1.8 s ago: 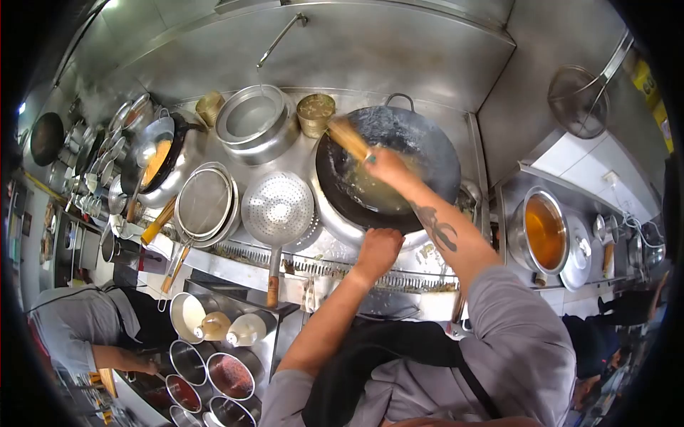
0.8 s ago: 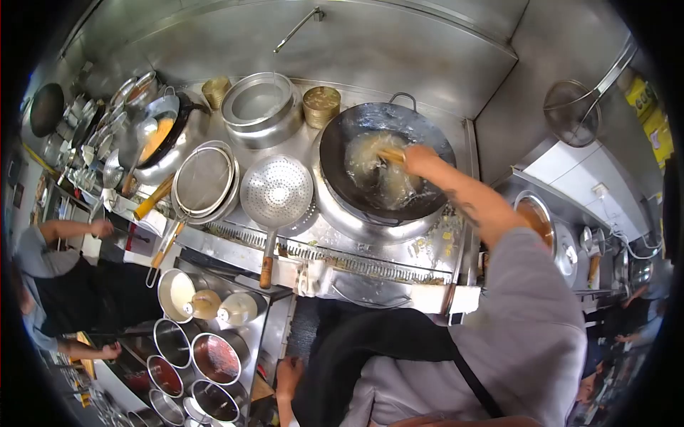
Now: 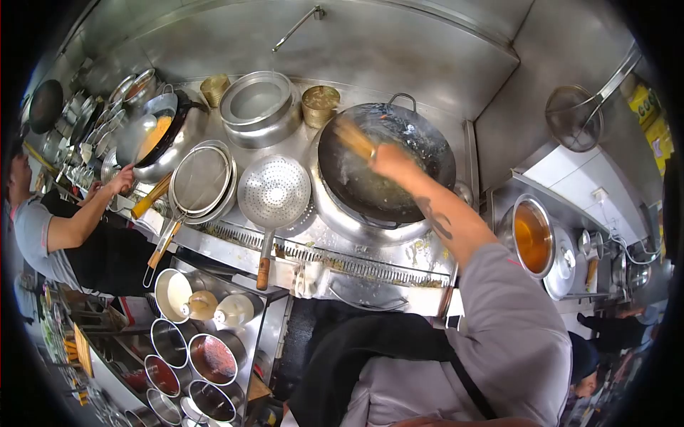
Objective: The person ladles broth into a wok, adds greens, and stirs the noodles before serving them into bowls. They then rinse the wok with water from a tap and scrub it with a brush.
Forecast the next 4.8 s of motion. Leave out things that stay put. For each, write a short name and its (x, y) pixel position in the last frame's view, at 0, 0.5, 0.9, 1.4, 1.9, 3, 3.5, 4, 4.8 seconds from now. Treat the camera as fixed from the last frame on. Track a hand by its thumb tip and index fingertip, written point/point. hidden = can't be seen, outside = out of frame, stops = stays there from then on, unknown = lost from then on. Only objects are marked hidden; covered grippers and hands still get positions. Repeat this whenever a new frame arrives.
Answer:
bamboo wok brush: (356, 140) (400, 179) (418, 142) (372, 150) (384, 172) (363, 160) (388, 179) (404, 143) (357, 162)
right hand: (376, 163)/(380, 161) (418, 187)/(428, 183) (431, 158)/(436, 156) (394, 165)/(399, 163) (401, 177)/(407, 172) (382, 174)/(387, 170) (407, 184)/(410, 175) (419, 167)/(423, 165) (383, 180)/(388, 177)

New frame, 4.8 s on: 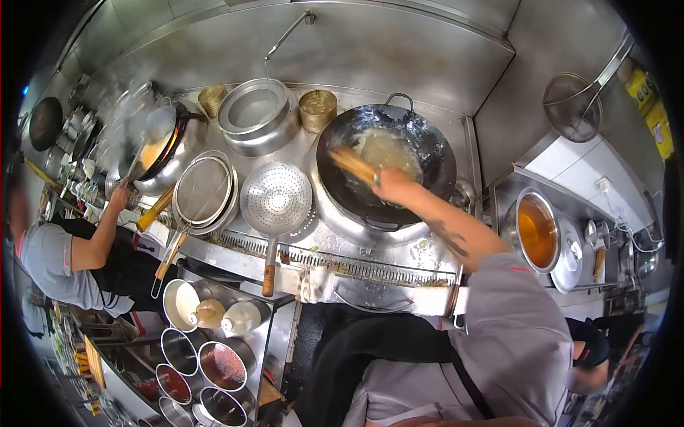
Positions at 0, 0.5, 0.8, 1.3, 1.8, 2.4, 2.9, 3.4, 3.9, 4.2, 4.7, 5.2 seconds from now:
bamboo wok brush: (355, 165) (388, 173) (394, 172) (400, 141) (382, 153) (407, 154) (370, 160) (377, 180) (403, 147) (402, 156) (380, 170) (370, 143)
right hand: (382, 183)/(387, 179) (404, 181)/(408, 176) (414, 185)/(418, 178) (411, 165)/(415, 159) (397, 174)/(400, 168) (418, 175)/(424, 169) (389, 180)/(395, 177) (397, 187)/(400, 181) (411, 171)/(417, 166) (413, 173)/(416, 165) (398, 185)/(402, 180) (385, 160)/(388, 162)

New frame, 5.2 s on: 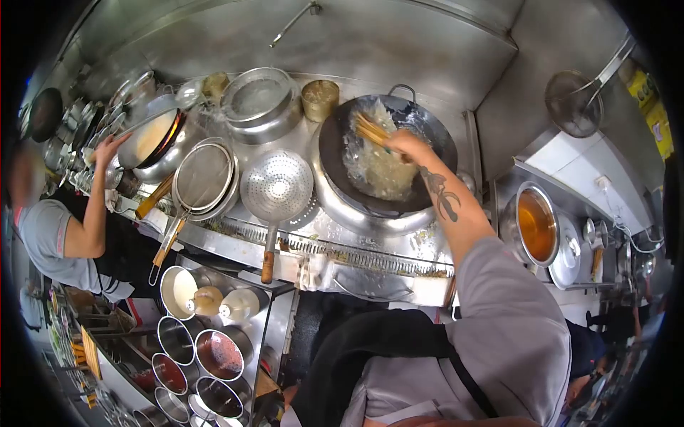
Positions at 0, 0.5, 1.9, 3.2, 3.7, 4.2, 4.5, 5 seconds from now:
bamboo wok brush: (373, 131) (437, 192) (438, 140) (418, 157) (370, 179) (425, 146) (429, 151) (370, 132)
right hand: (387, 148)/(391, 150) (458, 199)/(457, 196) (450, 164)/(455, 156) (437, 166)/(442, 163) (395, 194)/(399, 188) (438, 163)/(442, 160) (444, 166)/(449, 163) (388, 153)/(393, 150)

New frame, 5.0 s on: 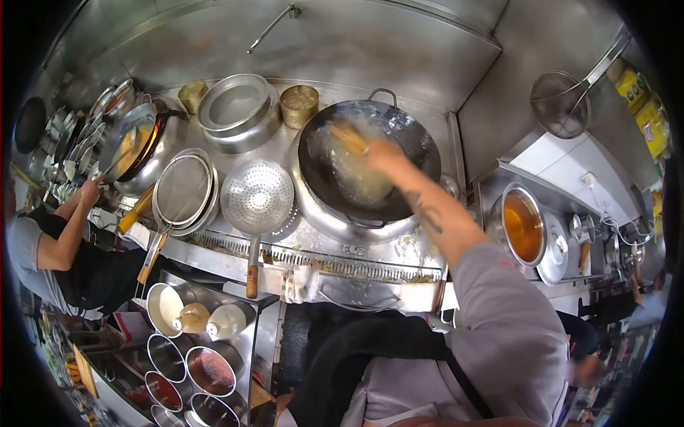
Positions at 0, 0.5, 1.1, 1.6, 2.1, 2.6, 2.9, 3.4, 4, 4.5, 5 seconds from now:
bamboo wok brush: (351, 140) (380, 163) (407, 131) (336, 149) (376, 169) (423, 172) (352, 147) (386, 165) (377, 130) (408, 156) (363, 142)
white cloth: (299, 284) (299, 284) (299, 284) (299, 284) (299, 284) (299, 284) (299, 284) (302, 280) (290, 287) (293, 320) (289, 321)
right hand: (370, 161)/(375, 158) (398, 178)/(403, 175) (422, 159)/(427, 155) (360, 170)/(366, 167) (395, 186)/(401, 183) (443, 180)/(448, 174) (369, 166)/(377, 164) (406, 181)/(411, 176) (392, 152)/(395, 149) (423, 179)/(428, 174) (378, 164)/(381, 158)

